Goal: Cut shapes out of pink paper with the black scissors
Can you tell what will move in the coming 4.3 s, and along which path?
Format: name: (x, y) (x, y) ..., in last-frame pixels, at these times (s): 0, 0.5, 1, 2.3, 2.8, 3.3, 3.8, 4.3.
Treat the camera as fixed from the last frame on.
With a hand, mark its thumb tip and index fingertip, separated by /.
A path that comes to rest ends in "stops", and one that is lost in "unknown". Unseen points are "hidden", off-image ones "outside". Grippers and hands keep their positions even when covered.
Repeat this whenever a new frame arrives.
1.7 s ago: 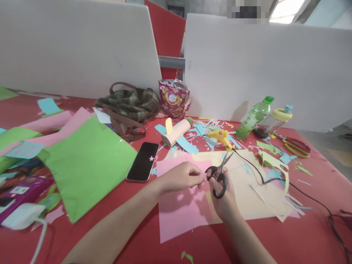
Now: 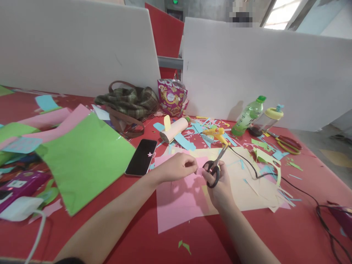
black-handled scissors: (215, 164) (218, 164) (200, 172) (194, 181) stops
small pink paper cutout: (200, 171) (204, 169) (192, 152) (189, 161) stops
left hand: (197, 168)/(194, 176) (206, 168)/(199, 180) (191, 155)/(187, 165) (186, 164)/(181, 173) stops
right hand: (204, 171)/(215, 168) (207, 170)/(218, 167) (203, 186)/(201, 179) (199, 195)/(197, 186) (198, 194)/(198, 187) (199, 195)/(197, 187) (198, 193)/(198, 187) (201, 194)/(198, 186)

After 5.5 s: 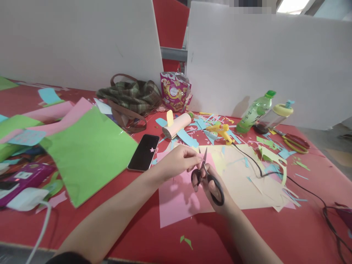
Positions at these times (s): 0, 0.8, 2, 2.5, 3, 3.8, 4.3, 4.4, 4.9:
black-handled scissors: (203, 170) (207, 168) (207, 167) (215, 165) (212, 165) (216, 164) (210, 164) (205, 166) (198, 171)
small pink paper cutout: (202, 157) (205, 156) (203, 158) (202, 173) (200, 173) (204, 169) (200, 162) (196, 154) (194, 153)
left hand: (201, 161)/(202, 172) (206, 159)/(202, 173) (204, 159)/(198, 171) (199, 179)/(189, 186) (200, 174)/(194, 181) (206, 170)/(197, 177) (198, 163)/(193, 171) (194, 156)/(188, 165) (192, 154)/(185, 162)
right hand: (212, 183)/(206, 180) (211, 178)/(207, 178) (206, 173)/(209, 176) (203, 176)/(216, 172) (201, 178)/(213, 173) (204, 173)/(216, 171) (202, 172)/(212, 171) (202, 174)/(207, 172) (203, 183)/(199, 178)

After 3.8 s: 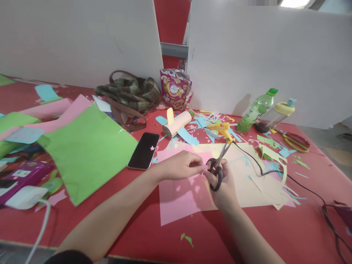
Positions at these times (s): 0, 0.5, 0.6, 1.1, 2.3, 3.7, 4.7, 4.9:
black-handled scissors: (217, 163) (211, 162) (206, 165) (199, 170) stops
small pink paper cutout: (205, 168) (200, 161) (197, 153) stops
left hand: (207, 168)/(198, 176) (199, 161)/(194, 170) (195, 155)/(189, 163) (193, 153)/(186, 160) (193, 155)/(189, 163) stops
right hand: (205, 171)/(217, 169) (203, 171)/(212, 170) (203, 173)/(208, 171) (204, 182)/(200, 177) (205, 181)/(202, 177) (203, 184)/(202, 180) (201, 180)/(202, 178) (202, 180)/(202, 178)

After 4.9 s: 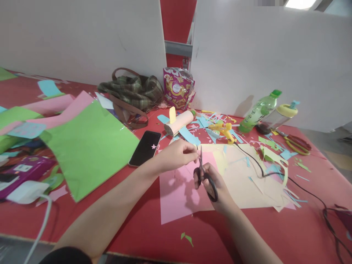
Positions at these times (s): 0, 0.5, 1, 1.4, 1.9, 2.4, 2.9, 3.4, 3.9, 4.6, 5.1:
black-handled scissors: (202, 170) (203, 168) (204, 167) (205, 167) (206, 166) (207, 166) (207, 166) (206, 167) (216, 165) (218, 164) (220, 163)
small pink paper cutout: (199, 153) (201, 154) (203, 153) (204, 154) (206, 154) (207, 155) (207, 155) (206, 155) (204, 161) (204, 171) (204, 169)
left hand: (197, 156)/(192, 165) (199, 156)/(193, 164) (201, 156)/(196, 164) (202, 157)/(200, 167) (205, 157)/(200, 168) (206, 158)/(201, 171) (207, 157)/(202, 170) (205, 157)/(198, 167) (203, 165)/(193, 169) (200, 171)/(194, 177) (200, 165)/(197, 174)
right hand: (204, 179)/(205, 178) (208, 180)/(205, 176) (210, 179)/(206, 176) (210, 178)/(206, 177) (209, 177)/(206, 177) (210, 176)/(207, 176) (209, 176)/(206, 176) (206, 175)/(206, 177) (217, 171)/(214, 170) (205, 173)/(216, 170) (206, 172)/(218, 170)

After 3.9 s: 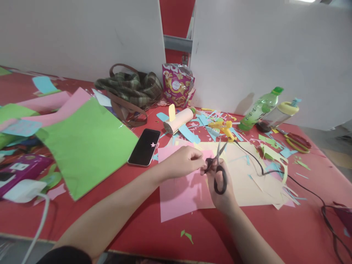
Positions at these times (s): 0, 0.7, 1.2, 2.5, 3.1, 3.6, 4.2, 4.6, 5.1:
black-handled scissors: (216, 163) (218, 162) (220, 161) (221, 161) (223, 161) (204, 165) (202, 167) stops
small pink paper cutout: (205, 159) (204, 169) (204, 168) (206, 167) (207, 166) (196, 148) (199, 152) stops
left hand: (203, 163)/(193, 167) (200, 170)/(194, 176) (200, 163)/(197, 172) (205, 166)/(200, 175) (208, 167)/(201, 176) (195, 145)/(190, 154) (195, 152)/(190, 160) stops
right hand: (217, 170)/(215, 169) (205, 171)/(217, 169) (206, 170)/(218, 168) (207, 169)/(220, 167) (209, 168)/(221, 167) (206, 175)/(206, 173) (206, 179)/(205, 176) stops

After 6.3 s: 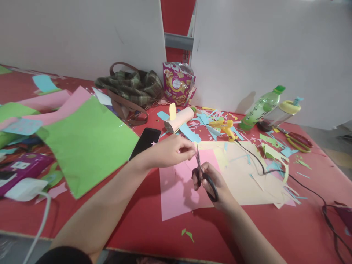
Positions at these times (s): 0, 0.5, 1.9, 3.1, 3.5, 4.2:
black-handled scissors: (200, 170) (200, 170) (206, 164) (208, 164) (210, 162) (223, 160)
small pink paper cutout: (196, 153) (197, 152) (205, 153) (208, 153) (206, 154) (207, 162)
left hand: (193, 153)/(185, 161) (194, 153)/(186, 162) (202, 154)/(198, 164) (207, 154)/(205, 165) (206, 154)/(203, 166) (207, 164)/(203, 170)
right hand: (203, 181)/(204, 178) (202, 180)/(203, 178) (214, 176)/(208, 175) (208, 174)/(208, 173) (209, 168)/(212, 170) (209, 166)/(220, 164)

